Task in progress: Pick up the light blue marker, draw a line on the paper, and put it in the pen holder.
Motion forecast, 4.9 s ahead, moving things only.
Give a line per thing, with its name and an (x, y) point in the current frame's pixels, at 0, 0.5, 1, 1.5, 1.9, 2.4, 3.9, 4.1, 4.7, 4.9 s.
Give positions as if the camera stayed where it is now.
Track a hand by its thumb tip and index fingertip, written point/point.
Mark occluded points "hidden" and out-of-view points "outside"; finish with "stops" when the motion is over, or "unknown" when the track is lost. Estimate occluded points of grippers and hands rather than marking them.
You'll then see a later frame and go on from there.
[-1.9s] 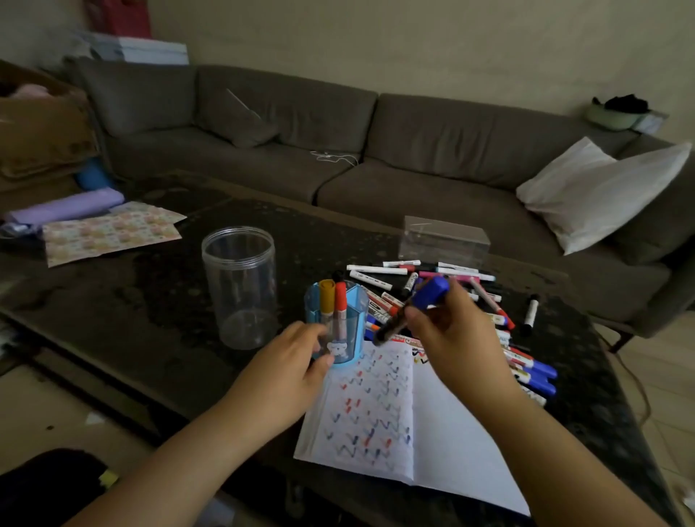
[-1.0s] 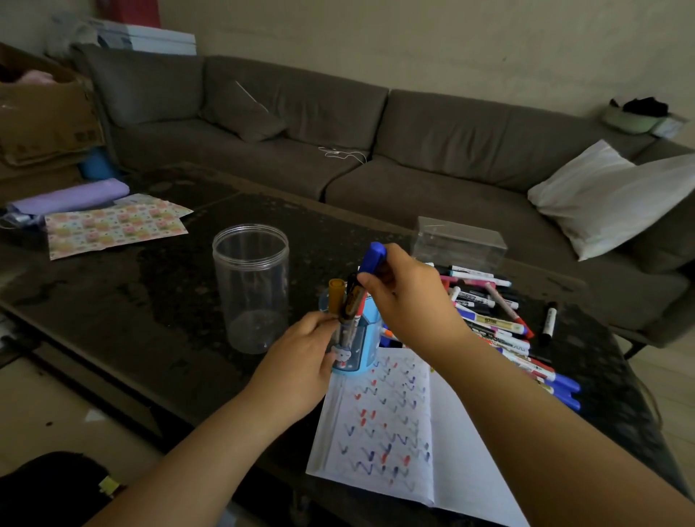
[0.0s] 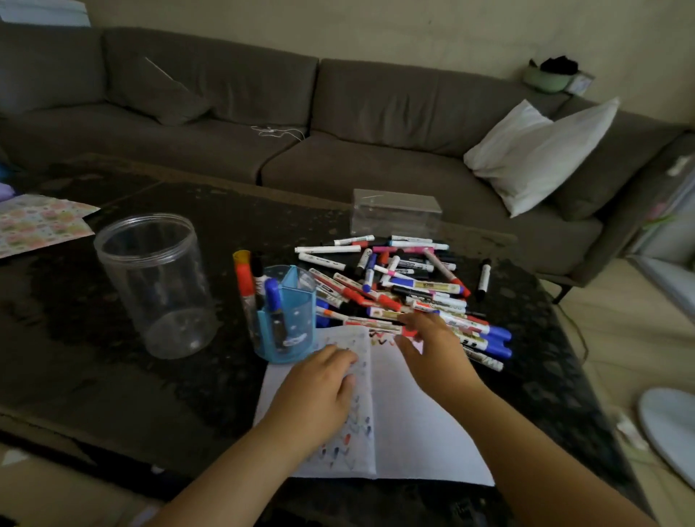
blue-capped marker with gold label: (478, 343) (472, 338) (486, 334) (463, 423) (443, 407) (432, 376) (497, 416) (520, 388) (468, 351) (453, 339)
left hand: (358, 362)/(364, 342) (429, 364)/(434, 343) (415, 342)/(421, 323) (424, 353)/(452, 359) (411, 345)/(432, 352) (411, 344)/(426, 355) (399, 308)/(401, 314) (400, 303)/(425, 324) (398, 372)/(396, 361) (399, 375)/(400, 354)
right hand: (394, 334)/(394, 313) (486, 345)/(487, 329) (469, 329)/(475, 311) (432, 353)/(402, 373) (418, 363)/(393, 395) (418, 366)/(410, 380) (461, 395)/(478, 400) (494, 367)/(472, 385) (430, 336)/(422, 332) (433, 313)/(409, 329)

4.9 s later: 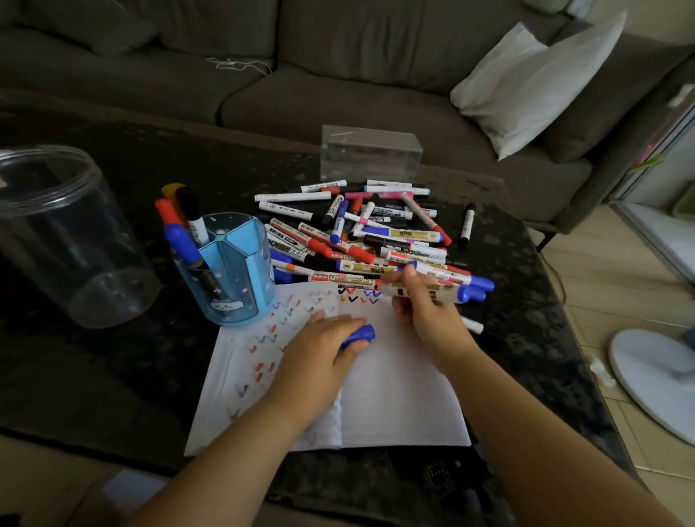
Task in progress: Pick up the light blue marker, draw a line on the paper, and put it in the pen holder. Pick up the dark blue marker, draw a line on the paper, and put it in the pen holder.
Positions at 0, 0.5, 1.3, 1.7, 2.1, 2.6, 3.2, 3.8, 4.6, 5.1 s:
blue-capped marker with gold label: (426, 292) (431, 290) (429, 289) (456, 287) (501, 306) (476, 336) (287, 327) (227, 215) (221, 271) (221, 271)
left hand: (367, 334)/(368, 310) (362, 338)/(363, 321) (363, 334)/(357, 315) (351, 320)/(357, 302) (364, 332)/(375, 314) (389, 347)/(402, 314) (242, 325)/(250, 316) (185, 300)/(180, 244) (337, 330)/(339, 286) (431, 327)/(434, 294)
right hand: (405, 263)/(378, 282) (394, 283)/(405, 294) (399, 284)/(409, 295) (416, 275)/(420, 292) (451, 283)/(464, 311) (427, 295)/(447, 335) (322, 315)/(326, 299) (219, 220)/(220, 206) (394, 305)/(394, 278) (486, 291)/(489, 263)

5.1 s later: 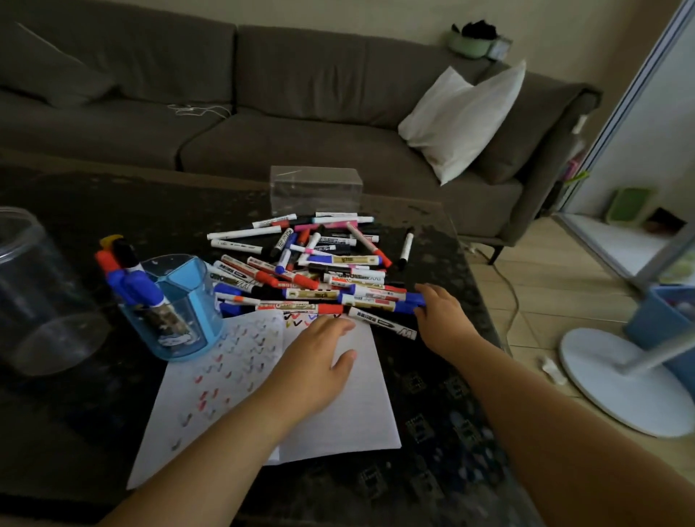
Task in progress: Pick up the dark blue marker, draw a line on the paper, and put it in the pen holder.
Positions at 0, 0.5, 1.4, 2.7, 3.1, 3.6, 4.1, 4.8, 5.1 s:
blue-capped white marker: (389, 293) (385, 291) (297, 427) (332, 352) (399, 377) (358, 328) (359, 310) (366, 311) (369, 309)
left hand: (357, 341)/(361, 312) (345, 348)/(347, 321) (293, 327)/(312, 343) (319, 319)/(326, 343) (286, 276)/(298, 288) (311, 361)/(311, 350) (314, 356)/(307, 354) (313, 358)/(307, 350) (314, 358)/(309, 348)
right hand: (416, 305)/(418, 280) (407, 296)/(407, 285) (293, 339)/(271, 391) (345, 364)/(337, 347) (388, 372)/(397, 386) (352, 303)/(338, 297) (336, 296)/(333, 309) (340, 305)/(351, 317) (345, 303)/(354, 315)

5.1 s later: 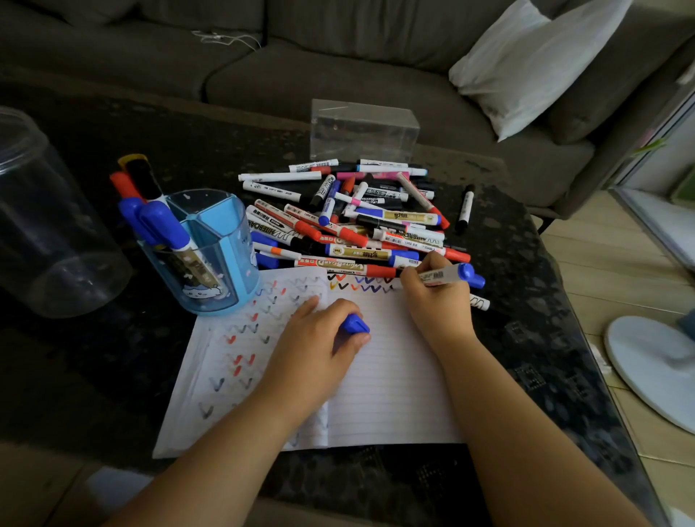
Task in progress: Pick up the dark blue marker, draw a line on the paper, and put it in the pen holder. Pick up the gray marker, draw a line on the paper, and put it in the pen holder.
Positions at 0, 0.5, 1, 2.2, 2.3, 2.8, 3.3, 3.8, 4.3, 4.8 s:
blue-capped white marker: (439, 276) (457, 276) (515, 292) (236, 329) (220, 313) (198, 171) (172, 225) stops
blue-capped white marker: (439, 269) (439, 269) (439, 269) (439, 269) (439, 269) (439, 269) (439, 269) (439, 269) (437, 270) (449, 250)
left hand: (368, 329)/(362, 315) (353, 316)/(356, 310) (336, 317)/(344, 295) (198, 332)/(208, 308) (188, 309)/(196, 282) (155, 278)/(152, 218) (189, 305)/(197, 255) (347, 309)/(356, 281) (384, 315)/(392, 294) (349, 290)/(360, 280)
right hand: (404, 267)/(416, 281) (420, 256)/(424, 270) (460, 258)/(461, 290) (214, 351)/(190, 290) (198, 329)/(192, 293) (182, 166)/(188, 171) (199, 214)/(208, 180) (435, 280)/(435, 259) (457, 282)/(458, 269) (447, 225)/(445, 209)

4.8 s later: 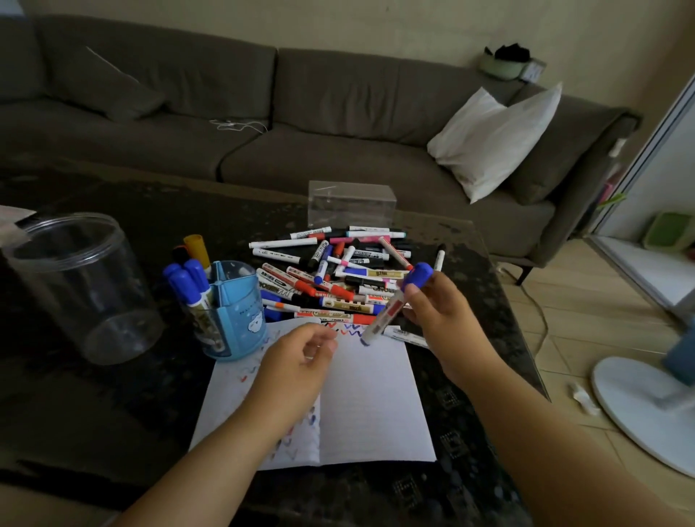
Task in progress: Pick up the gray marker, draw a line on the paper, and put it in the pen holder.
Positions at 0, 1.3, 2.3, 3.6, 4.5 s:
blue-capped white marker: (395, 304) (357, 407) (411, 379) (412, 321) (424, 318)
left hand: (333, 335)/(342, 327) (329, 328)/(366, 333) (349, 334)/(349, 327) (355, 369)/(354, 356) (352, 352)/(351, 347)
right hand: (401, 285)/(400, 274) (340, 345)/(329, 381) (397, 349)/(388, 339) (385, 317)/(394, 327) (397, 306)/(399, 313)

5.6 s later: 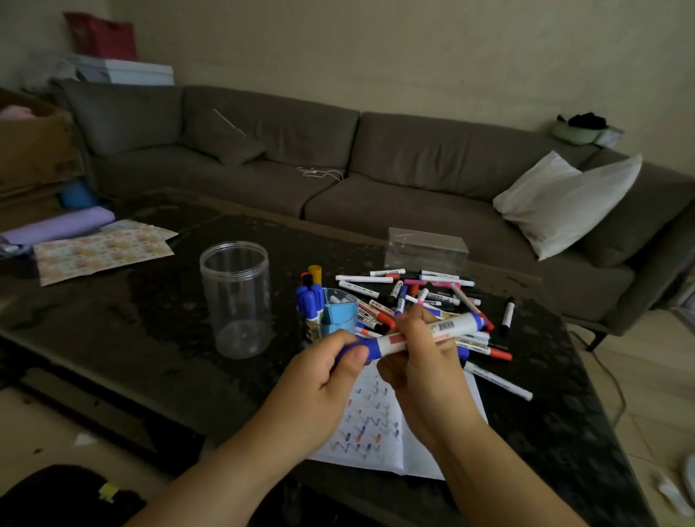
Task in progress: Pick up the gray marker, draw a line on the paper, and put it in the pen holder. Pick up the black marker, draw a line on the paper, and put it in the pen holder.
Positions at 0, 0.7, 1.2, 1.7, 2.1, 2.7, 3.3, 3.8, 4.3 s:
blue-capped white marker: (413, 338) (356, 313) (349, 288) (331, 286) (362, 274) (333, 324) stops
black-capped white marker: (494, 379) (494, 379) (494, 379) (494, 379) (494, 379) (494, 379) (501, 377) (515, 352) (485, 404)
light blue pen holder: (330, 319) (330, 319) (331, 332) (327, 334) (329, 332) (328, 325) (332, 331) stops
left hand: (367, 346)/(378, 349) (300, 318)/(305, 308) (307, 334)/(316, 302) (307, 347)/(316, 313) (311, 343)/(314, 310) (348, 363)/(352, 337) (450, 381)/(457, 364) (456, 363)/(461, 355) (442, 355)/(460, 361)
right hand: (389, 321)/(407, 337) (345, 312)/(346, 309) (348, 277)/(351, 282) (324, 277)/(333, 278) (355, 259)/(359, 262) (351, 317)/(351, 302) (517, 384)/(522, 367) (498, 345)/(502, 344) (447, 361)/(435, 388)

